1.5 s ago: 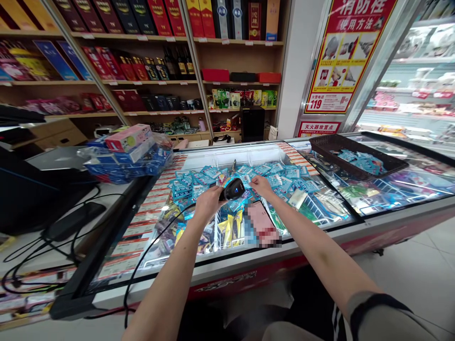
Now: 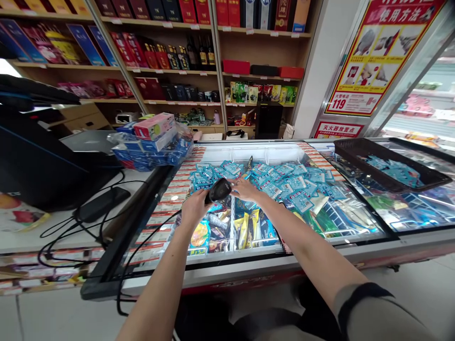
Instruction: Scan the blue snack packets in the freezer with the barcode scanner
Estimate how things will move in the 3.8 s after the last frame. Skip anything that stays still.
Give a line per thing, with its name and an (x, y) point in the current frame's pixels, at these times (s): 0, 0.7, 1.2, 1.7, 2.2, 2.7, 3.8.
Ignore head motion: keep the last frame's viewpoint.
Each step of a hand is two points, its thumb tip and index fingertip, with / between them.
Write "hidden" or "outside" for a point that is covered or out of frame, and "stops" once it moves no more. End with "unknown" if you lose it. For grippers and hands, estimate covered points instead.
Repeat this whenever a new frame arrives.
black barcode scanner: (219, 190) (229, 188) (247, 186) (256, 184) (258, 184) (255, 185) (230, 190)
blue snack packet: hidden (248, 187) (262, 178) (268, 181) (271, 180) (293, 175) hidden
left hand: (214, 202)/(211, 194) (224, 198)/(221, 193) (241, 196)/(239, 189) (250, 194)/(248, 185) (251, 194)/(250, 185) (250, 195)/(248, 187) (222, 198)/(222, 191)
right hand: (231, 194)/(229, 191) (246, 198)/(250, 186) (267, 180)/(267, 179) (270, 182)/(270, 181) (273, 181)/(274, 181) (293, 177)/(293, 172) (232, 168)/(234, 160)

